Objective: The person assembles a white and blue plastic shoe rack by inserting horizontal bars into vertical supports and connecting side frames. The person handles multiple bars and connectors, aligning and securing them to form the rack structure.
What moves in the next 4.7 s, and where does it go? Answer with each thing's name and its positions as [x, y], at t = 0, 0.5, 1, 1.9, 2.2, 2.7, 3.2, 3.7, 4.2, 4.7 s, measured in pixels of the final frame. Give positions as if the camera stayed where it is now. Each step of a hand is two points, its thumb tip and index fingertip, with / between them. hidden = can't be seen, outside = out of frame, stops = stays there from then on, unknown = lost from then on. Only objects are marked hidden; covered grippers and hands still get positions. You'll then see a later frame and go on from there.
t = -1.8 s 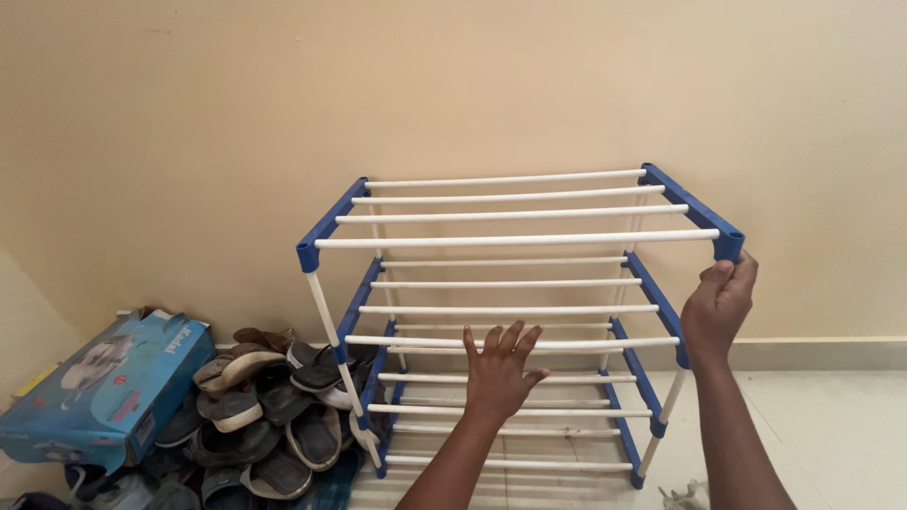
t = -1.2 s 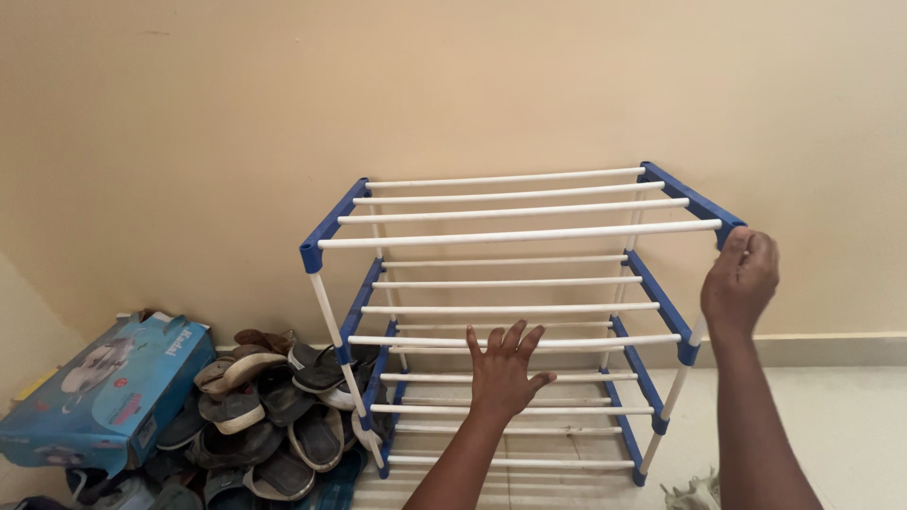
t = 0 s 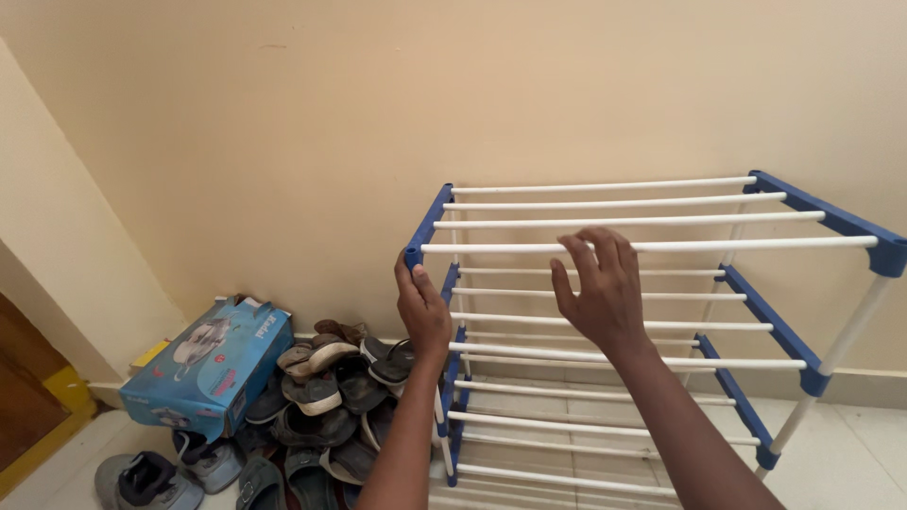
left hand: [417, 265]/[407, 246] [413, 270]/[414, 275] [414, 265]/[435, 278] [409, 298]/[444, 314] [435, 297]/[447, 302] [454, 229]/[455, 213] [454, 225]/[457, 219] [454, 225]/[451, 208] [379, 245]/[378, 244] [627, 387]/[605, 363]
right hand: [557, 261]/[566, 240] [480, 274]/[494, 244] [456, 256]/[460, 242] [454, 381]/[460, 348] [455, 380]/[463, 348] [451, 385]/[460, 365] [517, 309]/[532, 289] [519, 270]/[527, 246] [641, 315]/[650, 310] [832, 301]/[852, 305]

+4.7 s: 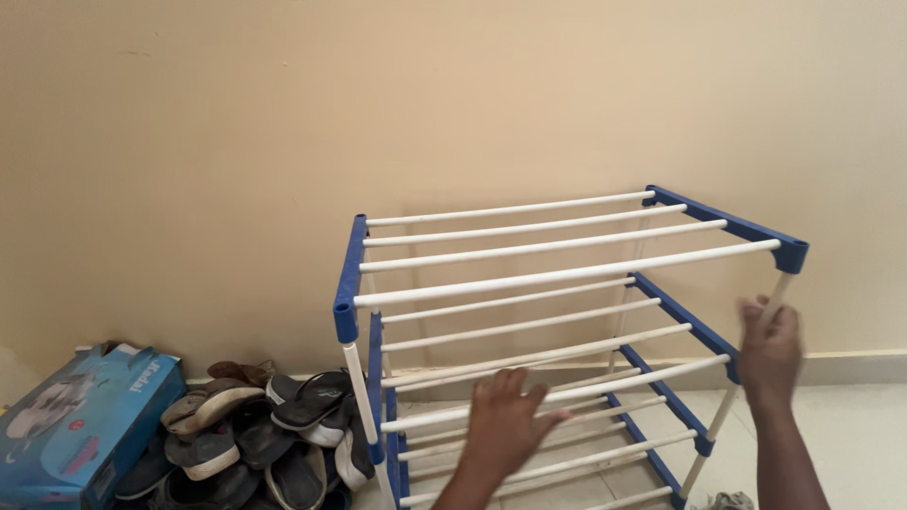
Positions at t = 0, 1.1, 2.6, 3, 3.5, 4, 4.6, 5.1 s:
white-barred shelf panel with blue end: [539, 239] [507, 238] [502, 209] [510, 217] [518, 190] [519, 141] [411, 229] [339, 146]
short white upright tube: [641, 242] [639, 253] [644, 217] [650, 225] [670, 184] [696, 136] [666, 202] [604, 253]
long white rod: [526, 227] [504, 224] [502, 204] [509, 211] [510, 183] [516, 113] [407, 183] [352, 190]
blue plastic side bracket: [720, 220] [691, 239] [689, 148] [699, 169] [702, 116] [758, 95] [520, 259] [506, 131]
left hand: [568, 412]/[543, 386] [529, 372]/[500, 332] [531, 374]/[502, 337] [534, 375]/[504, 336] [374, 302]/[387, 267] [318, 191]/[286, 179] [208, 208]/[241, 240] [248, 71]/[296, 58]
right hand: [747, 300]/[762, 302] [644, 248]/[639, 250] [644, 225]/[638, 233] [649, 230]/[640, 238] [669, 190]/[660, 201] [696, 128]/[678, 141] [660, 135]/[616, 149] [608, 168]/[590, 194]

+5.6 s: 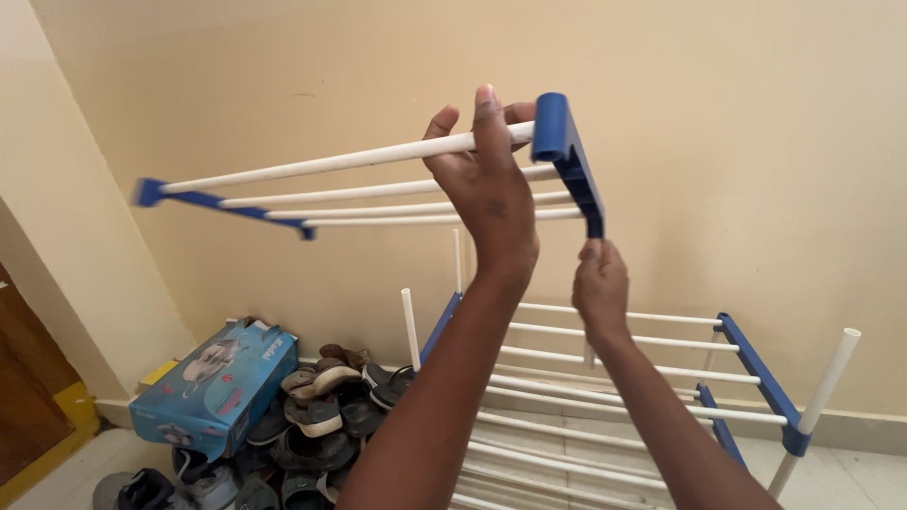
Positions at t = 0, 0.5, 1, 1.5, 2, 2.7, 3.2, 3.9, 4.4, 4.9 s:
white-barred shelf panel with blue end: [397, 186] [303, 253] [305, 219] [352, 221] [353, 242] [386, 164] [478, 147] [458, 169] [464, 195] [468, 207]
short white upright tube: [592, 300] [546, 332] [542, 337] [563, 329] [569, 327] [548, 402] [617, 347] [645, 357] [673, 380] [697, 392]
long white rod: [411, 208] [317, 273] [335, 244] [367, 233] [360, 252] [460, 174] [521, 127] [509, 140] [501, 166] [490, 186]
blue plastic side bracket: [575, 163] [541, 187] [537, 194] [586, 219] [592, 239] [548, 341] [561, 332] [588, 342] [586, 364] [590, 354]
left hand: [487, 98]/[462, 103] [484, 134]/[455, 123] [453, 135]/[427, 115] [515, 172]/[484, 147] [534, 198]/[505, 175] [524, 276]/[515, 219] [490, 319]/[477, 255] [505, 346]/[485, 280] [507, 369]/[489, 313] [522, 367]/[495, 317]
right hand: [592, 243]/[581, 261] [526, 271]/[515, 292] [543, 262]/[524, 279] [559, 264]/[543, 272] [558, 260]/[546, 280] [551, 291]/[529, 310] [614, 297]/[627, 284] [692, 284]/[659, 283] [689, 304]/[653, 308] [691, 382]/[702, 347]

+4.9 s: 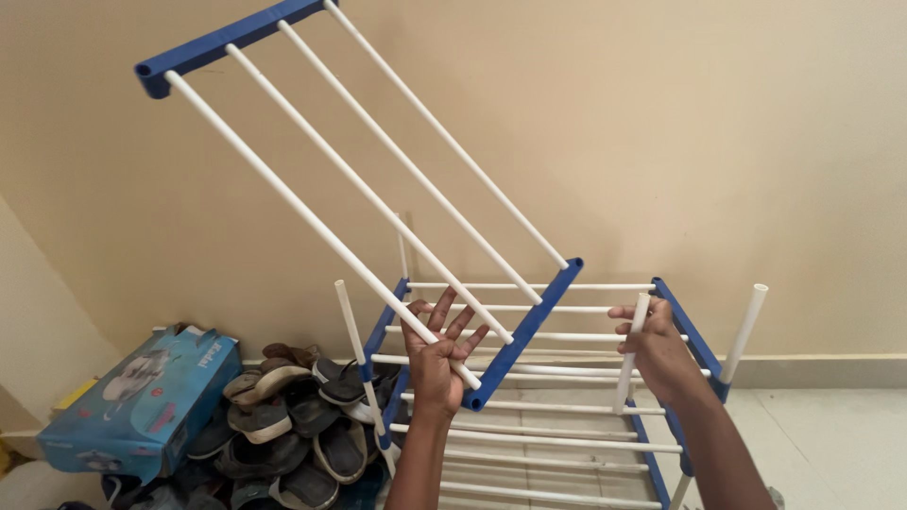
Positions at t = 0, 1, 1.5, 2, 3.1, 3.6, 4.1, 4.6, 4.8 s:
white-barred shelf panel with blue end: [390, 191] [429, 205] [417, 219] [414, 236] [414, 250] [429, 240] [416, 229] [423, 228] [428, 231]
short white upright tube: [632, 353] [673, 303] [593, 337] [592, 377] [550, 382] [541, 377] [521, 379] [546, 361] [555, 351]
long white rod: [411, 167] [445, 185] [428, 193] [426, 205] [432, 223] [442, 208] [426, 200] [432, 202] [434, 213]
blue plastic side bracket: [527, 330] [556, 311] [568, 303] [575, 300] [563, 316] [568, 308] [551, 294] [569, 287] [570, 302]
left hand: [462, 352]/[431, 304] [498, 334]/[468, 289] [518, 326]/[477, 285] [521, 328]/[474, 290] [465, 313]/[448, 313] [382, 297]/[416, 305] [365, 289]/[393, 303] [419, 264]/[409, 264] [423, 273]/[407, 271]
right hand: [626, 344]/[634, 309] [659, 302]/[663, 276] [554, 367]/[581, 356] [590, 333]/[568, 349] [520, 362]/[525, 361] [503, 371]/[513, 372] [475, 377]/[495, 382] [503, 371]/[515, 369] [534, 351]/[545, 350]

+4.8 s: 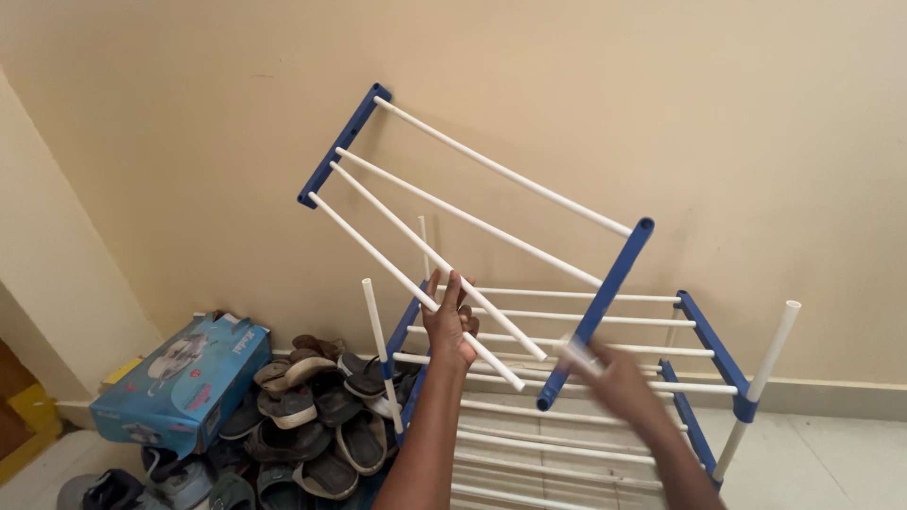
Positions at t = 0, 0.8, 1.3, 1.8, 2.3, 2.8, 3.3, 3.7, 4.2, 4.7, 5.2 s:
white-barred shelf panel with blue end: [461, 234] [468, 275] [448, 280] [444, 287] [459, 288] [467, 292] [471, 292] [469, 292] [472, 297] [476, 282] [466, 278]
short white upright tube: [581, 358] [612, 324] [578, 337] [570, 360] [594, 362] [589, 368] [594, 367] [597, 369] [616, 349] [637, 281] [594, 325]
long white rod: [468, 217] [468, 269] [455, 287] [453, 288] [474, 280] [476, 280] [477, 280] [474, 280] [471, 279] [478, 261] [472, 266]
blue plastic side bracket: [598, 310] [593, 335] [570, 347] [560, 362] [573, 364] [572, 372] [576, 369] [575, 373] [587, 370] [616, 321] [585, 338]
left hand: [455, 274]/[438, 271] [453, 263]/[470, 298] [442, 267]/[459, 286] [439, 267]/[454, 284] [463, 260]/[475, 276] [466, 259]/[477, 277] [466, 259]/[476, 276] [465, 260]/[474, 276] [452, 256]/[476, 269] [465, 263]/[489, 252] [467, 261]/[488, 261]
right hand: [559, 356]/[570, 357] [569, 334]/[567, 318] [541, 330]/[547, 338] [529, 345]/[532, 339] [543, 341]/[545, 341] [543, 343]/[547, 343] [543, 342]/[548, 344] [542, 343]/[547, 347] [566, 330]/[566, 342] [595, 272]/[588, 289] [556, 328]/[562, 335]

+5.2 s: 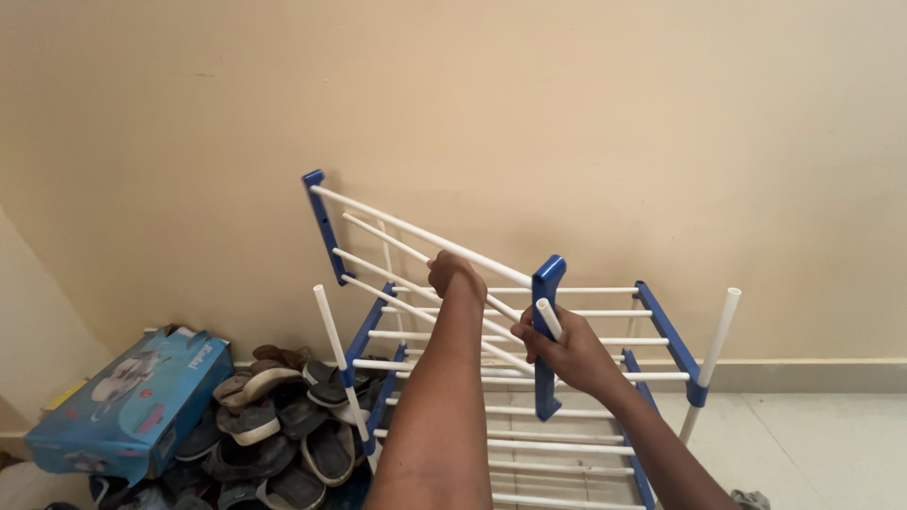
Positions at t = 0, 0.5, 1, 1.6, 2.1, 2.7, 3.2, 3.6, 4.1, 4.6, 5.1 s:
white-barred shelf panel with blue end: [428, 280] [474, 307] [500, 320] [470, 319] [451, 308] [445, 313] [453, 319] [450, 328] [458, 341] [438, 286] [469, 287]
short white upright tube: [553, 323] [681, 349] [676, 333] [677, 343] [591, 374] [575, 388] [604, 383] [623, 444] [675, 464] [711, 453] [744, 442]
long white rod: [437, 268] [464, 262] [494, 307] [489, 271] [472, 263] [473, 273] [500, 267] [524, 318] [549, 338] [507, 312] [548, 347]
blue plastic side bracket: [544, 337] [656, 371] [644, 385] [621, 390] [548, 413] [540, 415] [576, 413] [603, 447] [628, 479] [672, 465] [712, 452]
left hand: [431, 263]/[452, 263] [451, 242]/[470, 247] [464, 264]/[485, 280] [466, 242]/[490, 248] [467, 236]/[471, 240] [466, 237]/[467, 244] [465, 260]/[486, 256] [479, 289]/[498, 298] [517, 308]/[537, 322] [471, 277]/[496, 297] [533, 308]/[540, 326]
right hand: [515, 328]/[523, 335] [627, 348]/[628, 347] [640, 320]/[633, 326] [616, 351]/[620, 288] [525, 360]/[557, 323] [516, 382]/[548, 337] [574, 348]/[606, 305] [590, 391]/[603, 397] [638, 416]/[630, 430] [616, 463]/[638, 461] [689, 412]/[692, 415]

